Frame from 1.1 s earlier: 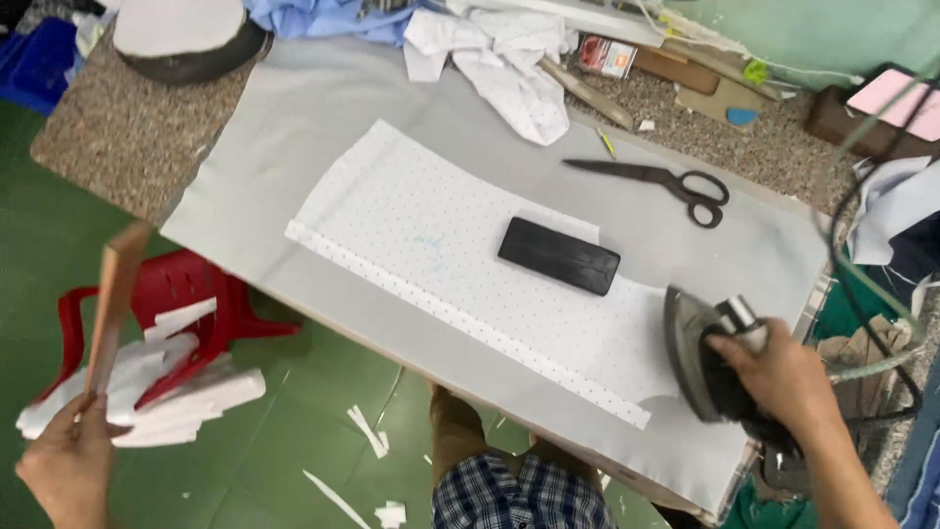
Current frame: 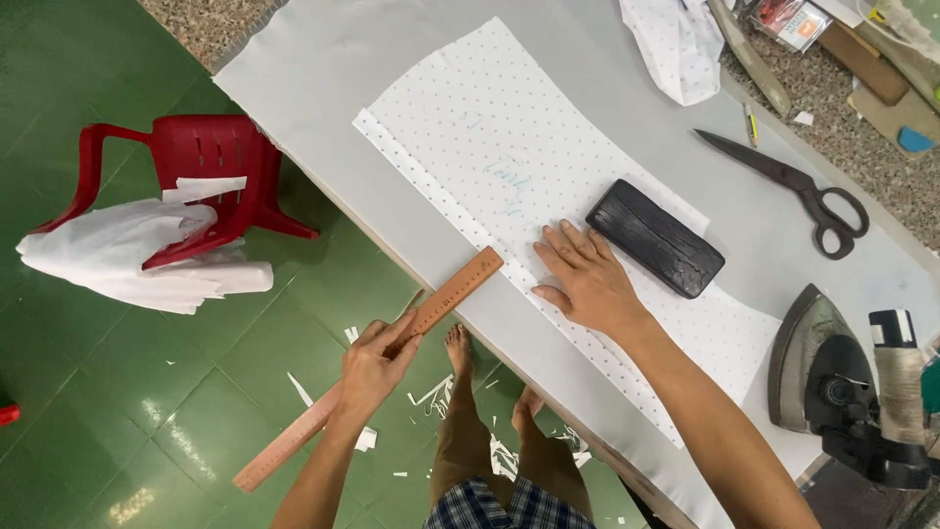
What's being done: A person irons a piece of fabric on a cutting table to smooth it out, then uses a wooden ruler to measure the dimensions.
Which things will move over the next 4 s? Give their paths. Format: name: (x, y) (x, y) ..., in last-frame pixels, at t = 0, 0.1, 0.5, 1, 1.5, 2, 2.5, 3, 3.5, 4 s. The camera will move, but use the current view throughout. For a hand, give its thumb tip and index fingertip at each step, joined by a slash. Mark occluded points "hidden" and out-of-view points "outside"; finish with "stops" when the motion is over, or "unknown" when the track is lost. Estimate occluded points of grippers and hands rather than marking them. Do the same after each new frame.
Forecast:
wooden ruler: (369, 369) (372, 367) (377, 355) (381, 354) (383, 354) (383, 352) (382, 351) (341, 303) (321, 299) (325, 300)
left hand: (414, 340)/(411, 316) (417, 338)/(414, 314) (422, 328)/(419, 306) (424, 329)/(422, 305) (426, 331)/(423, 306) (428, 329)/(424, 304) (425, 328)/(421, 304) (373, 289)/(363, 264) (367, 276)/(366, 250) (369, 276)/(368, 251)
right hand: (534, 290)/(536, 247) (533, 288)/(533, 244) (523, 291)/(518, 266) (519, 296)/(518, 269) (519, 298)/(519, 269) (519, 298)/(518, 268) (518, 298)/(518, 269) (520, 299)/(517, 269) (520, 297)/(515, 268) (514, 292)/(513, 264)

